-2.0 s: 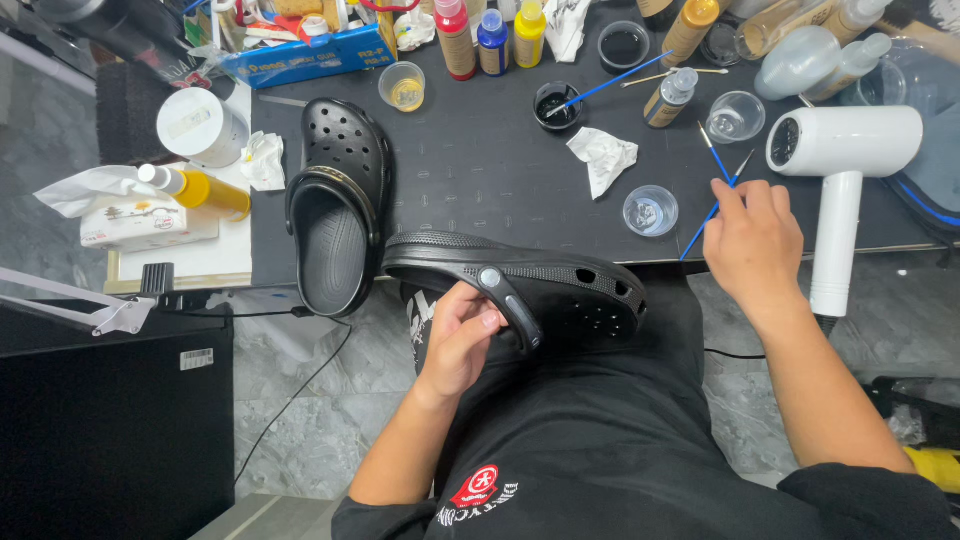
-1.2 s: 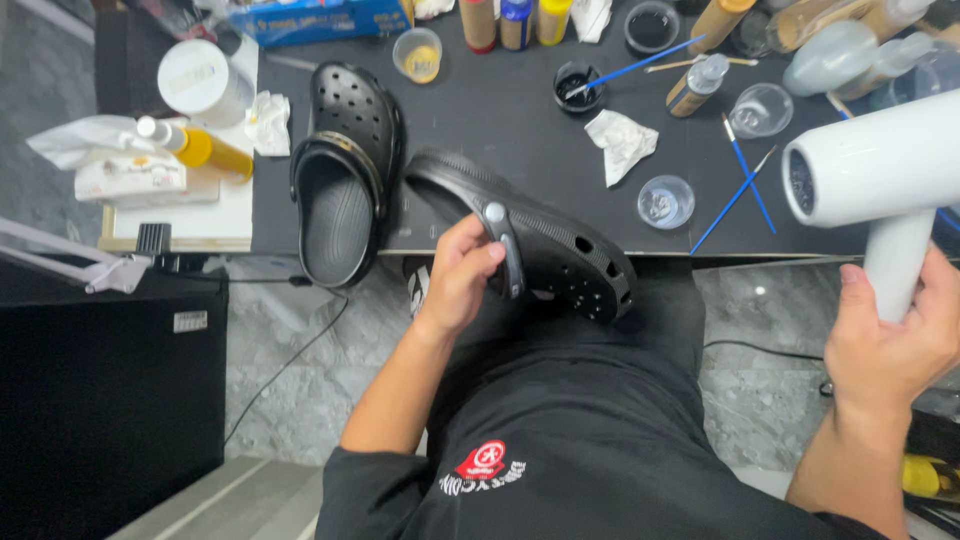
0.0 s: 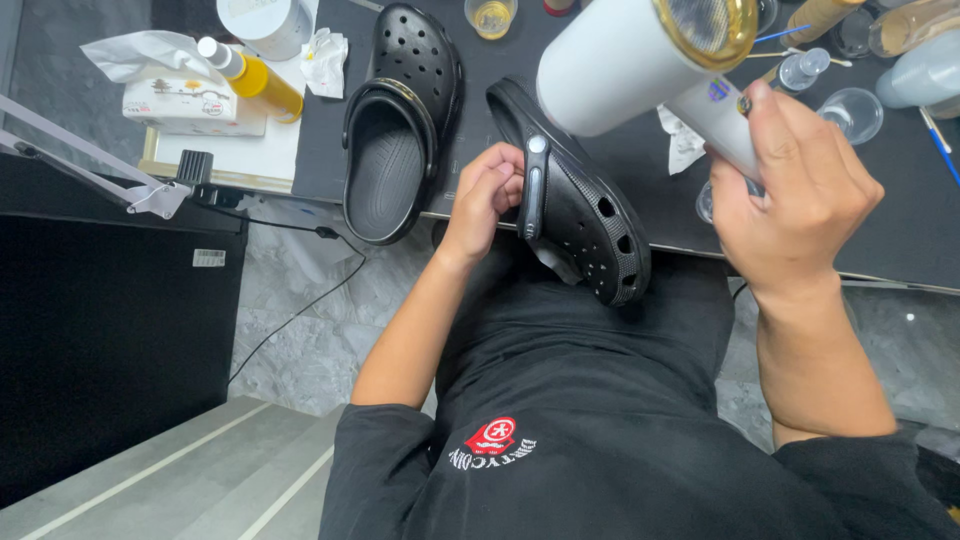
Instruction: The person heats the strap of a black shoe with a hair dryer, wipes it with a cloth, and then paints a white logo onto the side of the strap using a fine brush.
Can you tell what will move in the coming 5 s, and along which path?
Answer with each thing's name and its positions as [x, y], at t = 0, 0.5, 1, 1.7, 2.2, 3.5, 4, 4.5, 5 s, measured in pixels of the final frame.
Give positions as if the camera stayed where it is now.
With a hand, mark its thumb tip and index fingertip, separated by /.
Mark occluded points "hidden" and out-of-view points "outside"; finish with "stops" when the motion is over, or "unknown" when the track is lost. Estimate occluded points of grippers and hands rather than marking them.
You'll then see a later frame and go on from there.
white hair dryer: [657, 63] [664, 62] [673, 46] [636, 88] [647, 78] [651, 92] [663, 94] [666, 98] [640, 113]
left hand: [506, 169]/[527, 174] [498, 168]/[499, 168] [489, 152]/[492, 141] [468, 148]/[478, 175] [522, 174]/[519, 163] [463, 217]/[463, 214] [459, 147]/[487, 137] [461, 110]/[510, 100] [474, 104]/[520, 94]
right hand: [733, 154]/[745, 103] [728, 151]/[751, 96] [721, 151]/[756, 101] [703, 164]/[734, 117] [708, 167]/[737, 120] [703, 166]/[738, 118] [719, 169]/[749, 121] [736, 176]/[763, 120] [724, 179]/[747, 125]

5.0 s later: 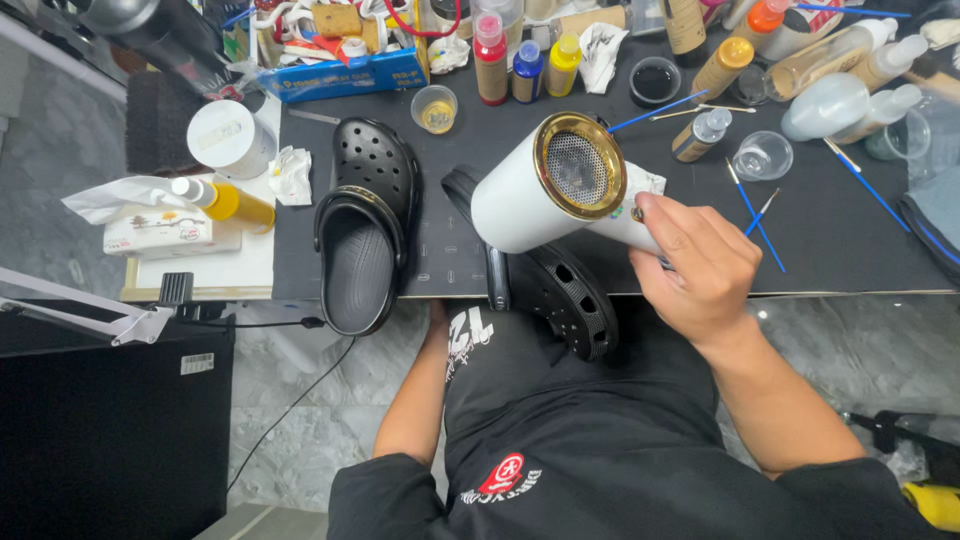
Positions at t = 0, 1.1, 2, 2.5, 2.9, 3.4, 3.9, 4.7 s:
black clog with silver strap: [537, 270] [537, 270] [537, 270] [537, 270] [537, 270] [527, 262] [529, 262] [519, 286]
white hair dryer: [559, 189] [547, 171] [573, 170] [569, 175] [577, 173] [589, 163] [584, 167] [605, 192]
left hand: [419, 200]/[459, 183] [444, 279]/[447, 273] [478, 274]/[468, 279] [457, 282]/[438, 313] [468, 305]/[455, 303] [486, 285]/[495, 256] [499, 277]/[506, 247] [486, 318]/[502, 287]
right hand: [643, 233]/[643, 192] [644, 224]/[626, 183] [666, 230]/[647, 191] [662, 229]/[641, 187] [664, 230]/[647, 187] [673, 224]/[665, 181] [675, 227]/[660, 181] [671, 233]/[680, 193]

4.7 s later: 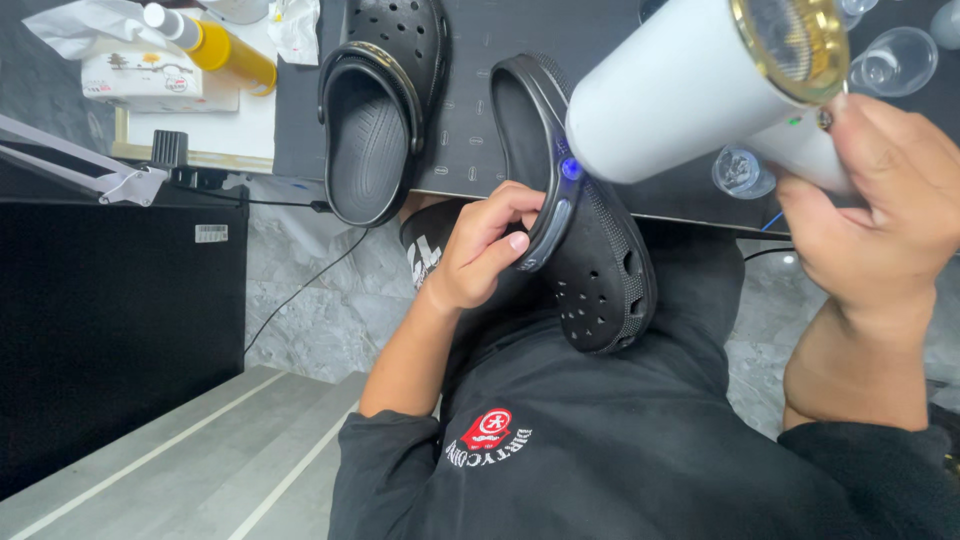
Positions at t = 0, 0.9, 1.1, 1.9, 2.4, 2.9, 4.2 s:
black clog with silver strap: [574, 207] [570, 207] [582, 202] [594, 198] [576, 205] [586, 203] [614, 220]
white hair dryer: [713, 93] [691, 125] [707, 111] [729, 78] [727, 74] [728, 105] [738, 146]
left hand: [525, 239]/[549, 203] [522, 232]/[549, 199] [532, 230]/[560, 192] [553, 244]/[560, 181] [545, 264]/[551, 193] [538, 279]/[552, 200] [529, 263]/[568, 203]
right hand: [787, 162]/[828, 106] [790, 173]/[820, 116] [791, 166]/[826, 112] [785, 172]/[827, 118] [779, 163]/[821, 110] [790, 173]/[817, 118] [800, 201]/[837, 149]

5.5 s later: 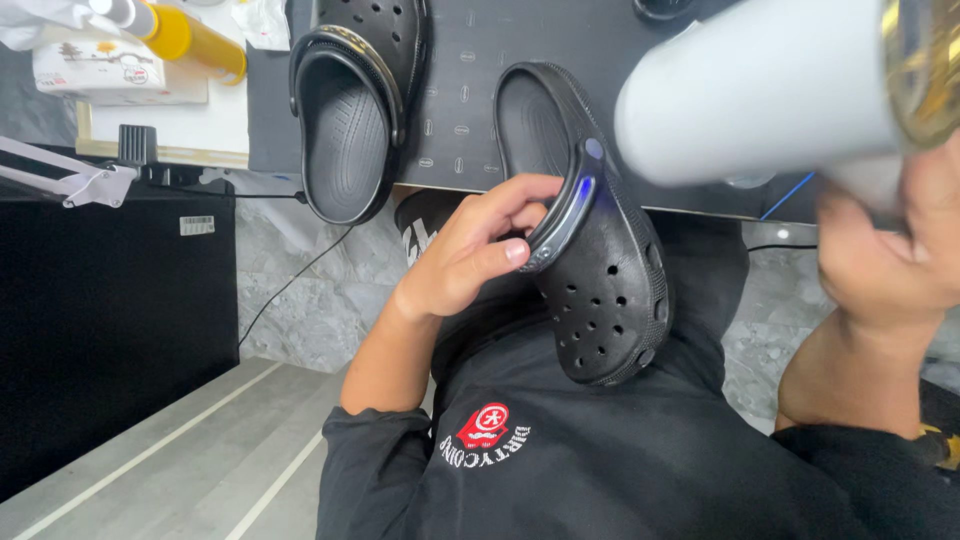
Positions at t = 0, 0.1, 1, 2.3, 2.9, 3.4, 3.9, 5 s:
black clog with silver strap: [585, 225] [589, 221] [585, 148] [573, 91] [543, 89] [514, 129] [529, 122] [548, 114]
white hair dryer: [802, 98] [759, 128] [847, 145] [809, 268] [838, 190] [796, 171] [822, 157] [804, 173]
left hand: [525, 247]/[571, 187] [526, 253]/[572, 192] [552, 194]/[575, 105] [469, 149]/[510, 125] [592, 204]/[596, 174] [597, 188]/[605, 165] [589, 186]/[582, 150] [607, 186]/[611, 162]
right hand: [831, 180]/[865, 124] [821, 197]/[847, 131] [860, 186]/[914, 128] [761, 220]/[842, 189] [804, 215]/[855, 180] [791, 205]/[822, 180] [815, 203]/[832, 193] [798, 199]/[841, 171]

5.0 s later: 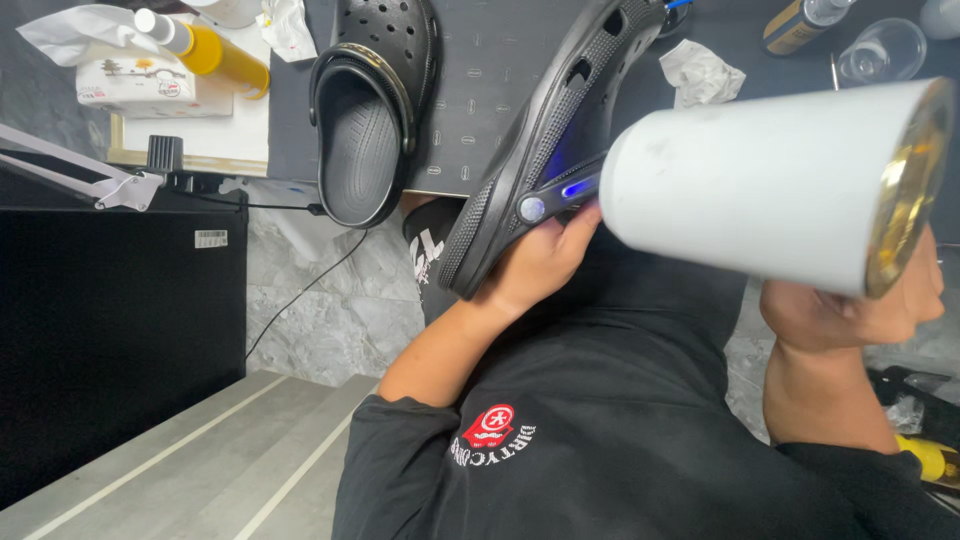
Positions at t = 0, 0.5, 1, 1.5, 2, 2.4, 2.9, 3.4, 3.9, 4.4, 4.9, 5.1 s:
black clog with silver strap: [547, 138] [530, 129] [544, 135] [536, 136] [528, 131] [535, 119] [566, 117] [577, 116] [571, 105] [562, 77] [608, 98] [590, 99]
white hair dryer: [783, 186] [738, 172] [706, 246] [711, 222] [790, 149] [772, 161] [812, 190] [824, 251] [822, 252] outside outside outside
left hand: [603, 202]/[607, 180] [589, 205]/[597, 184] [608, 226]/[611, 186] [602, 210]/[603, 181] [583, 197]/[582, 173] [569, 200]/[565, 170] [556, 239]/[550, 188] [527, 249]/[534, 168] [495, 218]/[522, 173] [493, 181]/[518, 149] [571, 181]/[559, 181] [570, 169]/[548, 180]
right hand: [779, 210]/[816, 184] [771, 204]/[817, 177] [765, 219]/[776, 218] [770, 215]/[783, 203] [760, 196]/[809, 170] [778, 193]/[807, 170] [793, 215]/[825, 195] [772, 230]/[824, 190] [797, 250]/[825, 188] [934, 232]/outside [926, 253]/outside [926, 251]/outside

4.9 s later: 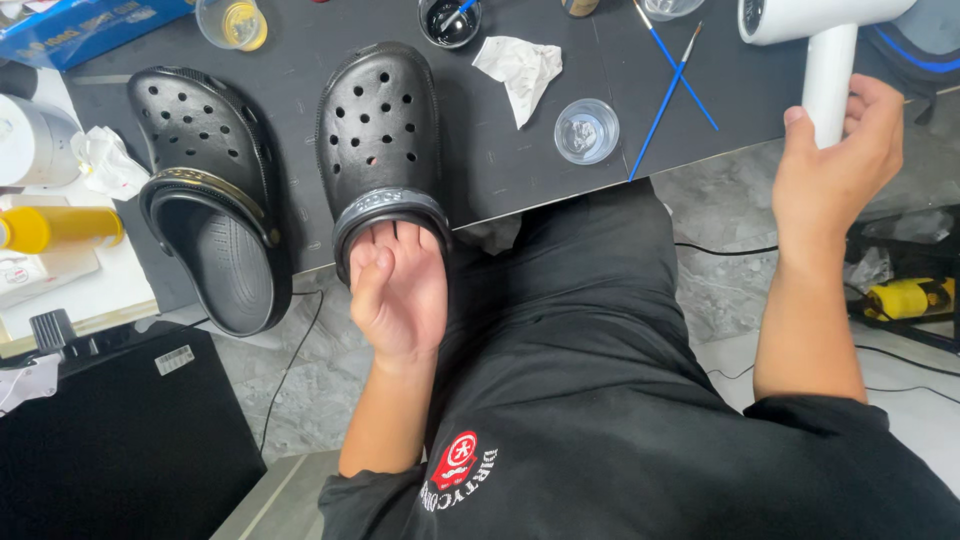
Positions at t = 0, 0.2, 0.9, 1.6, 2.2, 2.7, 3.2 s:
black clog with silver strap: [382, 162] [370, 168] [373, 180] [364, 193] [373, 185] [370, 162] [363, 163]
blue flat-tipped paintbrush: [665, 102] [665, 102] [665, 102] [665, 102] [736, 106] [682, 131] [631, 91]
left hand: [384, 257]/[379, 256] [384, 241]/[373, 257] [427, 238]/[398, 201] [382, 264]/[354, 207] [369, 264]/[358, 195] [392, 241]/[366, 185] [406, 233]/[377, 184]
right hand: [797, 132]/[843, 92] [795, 131]/[836, 90] [729, 119]/[726, 100] [681, 100]/[664, 91] [705, 109]/[715, 108] [669, 117]/[659, 108] [667, 96]/[636, 60]

